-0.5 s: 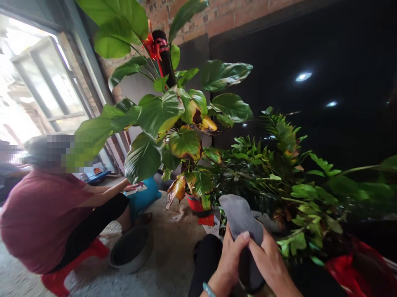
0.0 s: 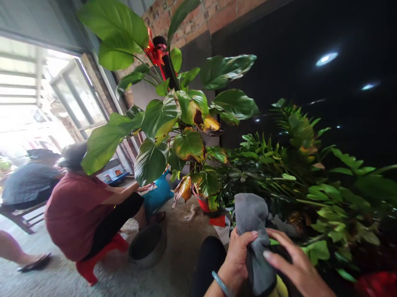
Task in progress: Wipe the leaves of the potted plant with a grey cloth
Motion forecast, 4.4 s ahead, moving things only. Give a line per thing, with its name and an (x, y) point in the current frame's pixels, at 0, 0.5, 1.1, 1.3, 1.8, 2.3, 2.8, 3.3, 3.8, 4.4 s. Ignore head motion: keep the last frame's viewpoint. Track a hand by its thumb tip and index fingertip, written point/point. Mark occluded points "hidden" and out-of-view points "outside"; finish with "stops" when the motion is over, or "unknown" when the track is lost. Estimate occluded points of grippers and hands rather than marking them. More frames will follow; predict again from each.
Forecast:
grey and yellow cloth: (256, 238) (243, 215) (251, 238) (237, 182) (237, 181) (237, 184) (241, 184) (245, 191) (255, 201) (264, 240)
left hand: (259, 234)/(249, 226) (253, 214)/(247, 205) (258, 227)/(258, 220) (238, 186)/(236, 185) (240, 188)/(239, 184) (245, 195)/(242, 191) (248, 193)/(245, 188) (251, 191)/(251, 194) (262, 209)/(257, 202) (270, 242)/(268, 232)
right hand: (266, 245)/(261, 231) (280, 233)/(280, 233) (292, 229)/(281, 225) (297, 229)/(283, 223) (298, 228)/(283, 224) (297, 229)/(284, 222) (301, 228)/(289, 220) (305, 229)/(290, 221) (305, 230)/(292, 222) (306, 231)/(293, 225)

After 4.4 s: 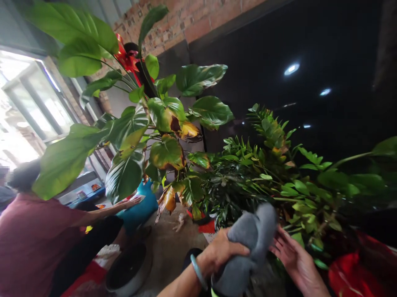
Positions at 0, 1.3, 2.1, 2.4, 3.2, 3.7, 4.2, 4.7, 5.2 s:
grey and yellow cloth: (246, 247) (230, 187) (241, 236) (243, 217) (222, 204) (209, 198) (205, 198) (199, 192) (198, 195)
left hand: (251, 249)/(250, 237) (233, 197)/(230, 188) (246, 238)/(246, 224) (247, 222)/(243, 213) (224, 212)/(221, 200) (209, 207)/(207, 197) (206, 205)/(203, 197) (200, 199)/(199, 192) (199, 202)/(198, 198)
right hand: (285, 231)/(274, 226) (289, 231)/(275, 224) (296, 230)/(280, 226) (290, 231)/(284, 233) (296, 231)/(282, 227) (287, 230)/(276, 227) (287, 231)/(276, 227) (286, 232)/(276, 227) (290, 232)/(279, 228)

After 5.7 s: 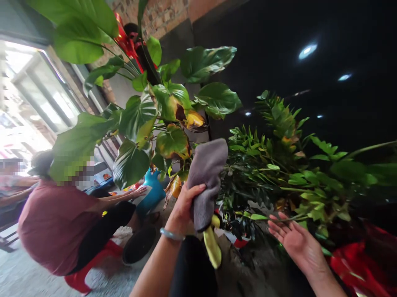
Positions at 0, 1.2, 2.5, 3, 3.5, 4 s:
grey and yellow cloth: (206, 181) (235, 196) (244, 222) (242, 224) (239, 225) (234, 222)
left hand: (208, 186)/(206, 181) (238, 200)/(235, 196) (245, 225)/(247, 209) (246, 227)/(246, 213) (243, 228)/(242, 214) (238, 223)/(237, 210)

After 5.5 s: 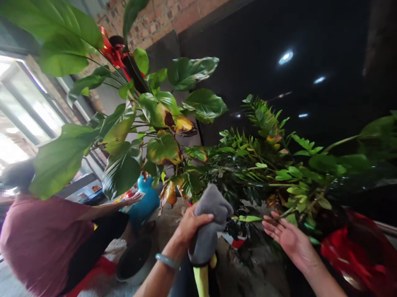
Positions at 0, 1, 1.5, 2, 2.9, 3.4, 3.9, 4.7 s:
grey and yellow cloth: (210, 223) (206, 232) (207, 228) (209, 208) (211, 176) (220, 187) (217, 191) (220, 211)
left hand: (216, 215)/(214, 207) (212, 225)/(209, 218) (211, 217)/(209, 216) (213, 206)/(210, 204) (213, 180)/(209, 174) (222, 186)/(218, 177) (217, 194)/(214, 185) (224, 209)/(220, 202)

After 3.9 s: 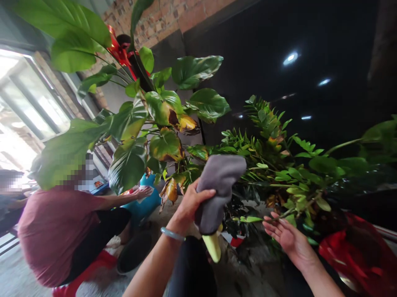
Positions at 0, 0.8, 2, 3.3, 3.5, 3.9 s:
grey and yellow cloth: (217, 190) (220, 209) (219, 224) (220, 213) (221, 221) (211, 209)
left hand: (217, 192)/(215, 183) (224, 207)/(220, 201) (226, 215)/(222, 209) (223, 213)/(220, 203) (225, 218)/(221, 210) (213, 202)/(209, 199)

